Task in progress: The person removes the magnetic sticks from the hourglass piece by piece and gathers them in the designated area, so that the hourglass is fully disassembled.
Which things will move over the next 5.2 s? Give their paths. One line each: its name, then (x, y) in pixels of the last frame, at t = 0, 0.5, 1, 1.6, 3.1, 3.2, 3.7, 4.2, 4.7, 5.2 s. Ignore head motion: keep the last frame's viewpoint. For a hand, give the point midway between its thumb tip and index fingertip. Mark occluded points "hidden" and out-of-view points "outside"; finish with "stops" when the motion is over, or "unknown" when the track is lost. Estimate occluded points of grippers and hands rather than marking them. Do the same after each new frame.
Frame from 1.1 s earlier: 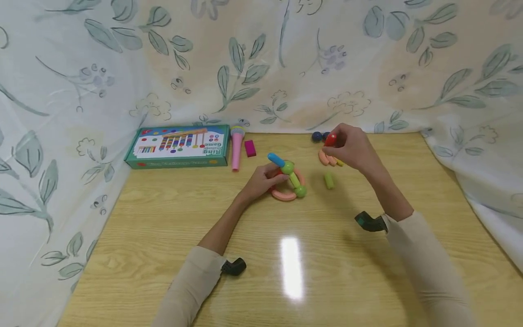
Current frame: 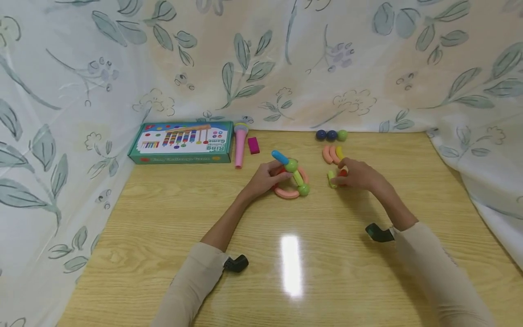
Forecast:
blue magnetic stick: (279, 157) (279, 157) (279, 157) (279, 157) (278, 155) (278, 155) (289, 140) (333, 158) (350, 179) (347, 182)
right hand: (338, 175) (332, 181) (327, 179) (329, 181) (280, 159) (281, 159) (290, 142) (334, 158) (350, 176) (347, 174)

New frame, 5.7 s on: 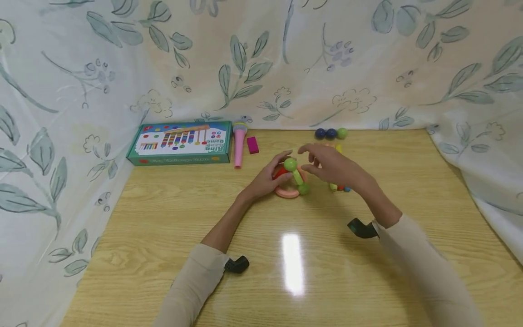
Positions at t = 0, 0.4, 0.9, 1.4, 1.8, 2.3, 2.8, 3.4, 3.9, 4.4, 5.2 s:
green magnetic ball: (290, 164) (290, 164) (291, 165) (308, 139) (324, 139) (356, 123) (356, 130) (352, 133) stops
right hand: (304, 162) (287, 171) (290, 172) (304, 144) (324, 141) (353, 125) (359, 129) (355, 131) (359, 131) (314, 149) (292, 165)

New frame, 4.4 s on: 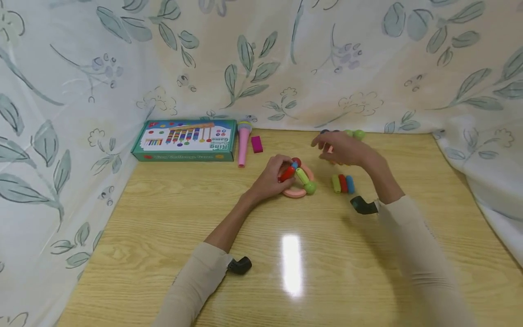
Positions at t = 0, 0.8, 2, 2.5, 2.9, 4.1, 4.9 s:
blue magnetic stick: (294, 165) (294, 164) (361, 180) (358, 184) (356, 185) hidden (356, 185)
lime green magnetic stick: (302, 176) (302, 176) (302, 176) (302, 176) (302, 176) (302, 173) (335, 151)
right hand: (319, 151) (297, 166) (362, 180) (359, 182) (359, 181) (306, 179) (334, 154)

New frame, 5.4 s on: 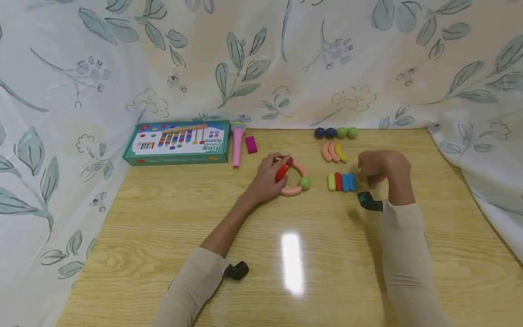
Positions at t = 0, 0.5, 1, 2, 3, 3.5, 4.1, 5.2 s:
lime green magnetic stick: (345, 165) (359, 182) stops
red magnetic stick: (282, 172) (282, 172) (281, 172) (276, 174) (287, 154) (329, 135) (368, 173) (363, 182)
right hand: (364, 177) (359, 176) (348, 162) (276, 177) (289, 159) (330, 138) (372, 174) (339, 165)

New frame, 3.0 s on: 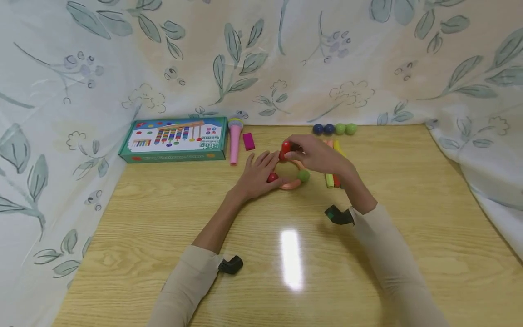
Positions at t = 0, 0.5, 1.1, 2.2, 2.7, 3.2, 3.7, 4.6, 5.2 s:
red magnetic stick: (285, 150) (327, 130) (367, 169) (362, 178) stops
green magnetic ball: (303, 175) (303, 175) (303, 175) (303, 175) (298, 174) (299, 175) (302, 177) (370, 121) (362, 129)
left hand: (285, 166) (285, 166) (285, 166) (295, 165) (297, 176) stops
right hand: (286, 155) (328, 133) (371, 170) (337, 161) (297, 179) (297, 180) (300, 181) (369, 123) (366, 127)

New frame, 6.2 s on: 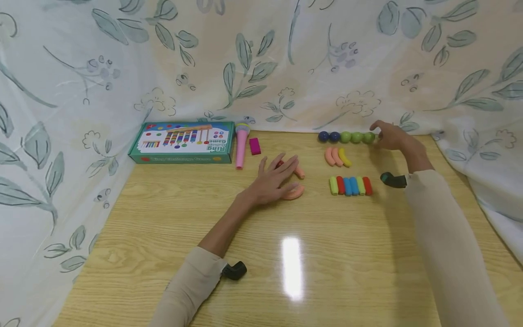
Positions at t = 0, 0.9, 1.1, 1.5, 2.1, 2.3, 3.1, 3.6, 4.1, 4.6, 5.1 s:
curved peach magnetic stick: (299, 172) (297, 173) (295, 171) (299, 172) (324, 153) (340, 144) (350, 153) stops
curved peach magnetic stick: (294, 193) (294, 193) (294, 193) (294, 193) (294, 193) (294, 193) (294, 193) (294, 193) (292, 198) (292, 206) (315, 170)
right hand: (378, 137) (306, 177) (304, 178) (312, 175) (329, 154) (346, 145) (355, 157) (345, 157) (301, 197) (298, 204) (324, 173)

